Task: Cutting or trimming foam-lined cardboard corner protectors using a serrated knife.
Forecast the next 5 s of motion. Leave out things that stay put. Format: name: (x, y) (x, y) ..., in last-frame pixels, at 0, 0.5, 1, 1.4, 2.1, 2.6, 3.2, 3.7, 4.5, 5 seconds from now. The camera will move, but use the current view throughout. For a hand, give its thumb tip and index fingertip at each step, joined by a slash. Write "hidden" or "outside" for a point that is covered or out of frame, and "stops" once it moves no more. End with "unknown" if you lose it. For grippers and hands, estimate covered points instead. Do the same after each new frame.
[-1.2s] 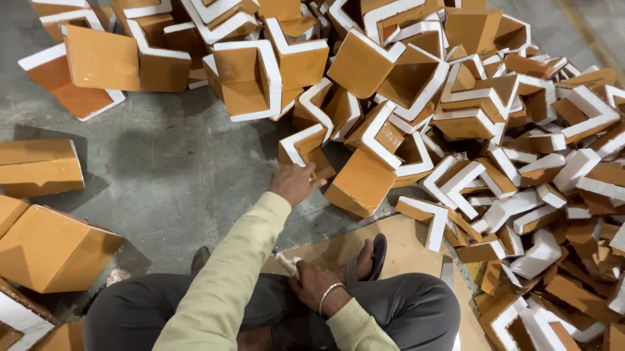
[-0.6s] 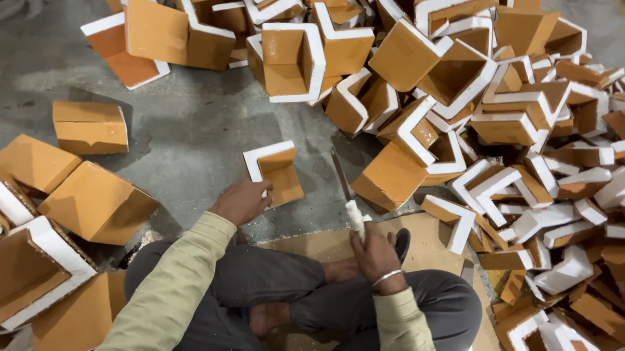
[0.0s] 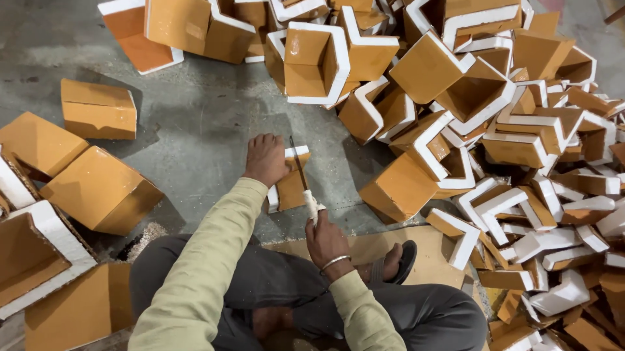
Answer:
serrated knife with white handle: (308, 195) (305, 193) (303, 185) (295, 164) (305, 192) (303, 193) (305, 200) (308, 209) (309, 213) (312, 211)
left hand: (288, 167)/(280, 141) (285, 166)/(276, 152) (279, 158)/(279, 154) (281, 160)/(280, 155) (282, 157)/(283, 155) (284, 161)/(284, 155) (284, 160)/(286, 155) (286, 158)/(285, 154) (281, 156)/(280, 151) (281, 158)/(280, 151)
right hand: (309, 221)/(320, 218) (307, 219)/(317, 215) (304, 211)/(314, 205) (300, 189)/(308, 186) (306, 213)/(315, 208) (304, 213)/(314, 210) (307, 220)/(315, 216) (313, 232)/(320, 227) stops

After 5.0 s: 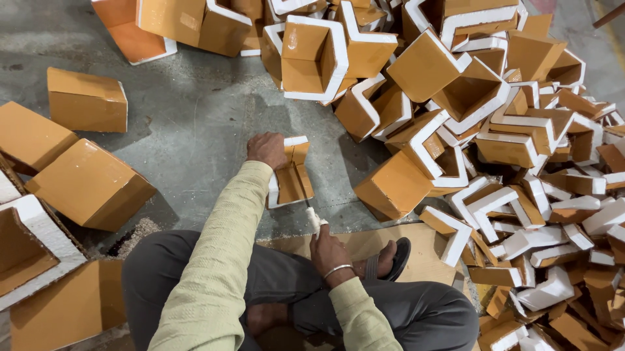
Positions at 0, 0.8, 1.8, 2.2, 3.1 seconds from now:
serrated knife with white handle: (311, 211) (308, 209) (312, 210) (319, 232) (309, 207)
left hand: (279, 156)/(278, 149) (281, 155)/(279, 148) (283, 156)/(274, 145) (283, 167)/(277, 157) (286, 190)/(284, 175)
right hand: (313, 235)/(322, 229) (312, 234)/(321, 227) (313, 238)/(323, 232) (324, 263)/(333, 254) (310, 237)/(323, 228)

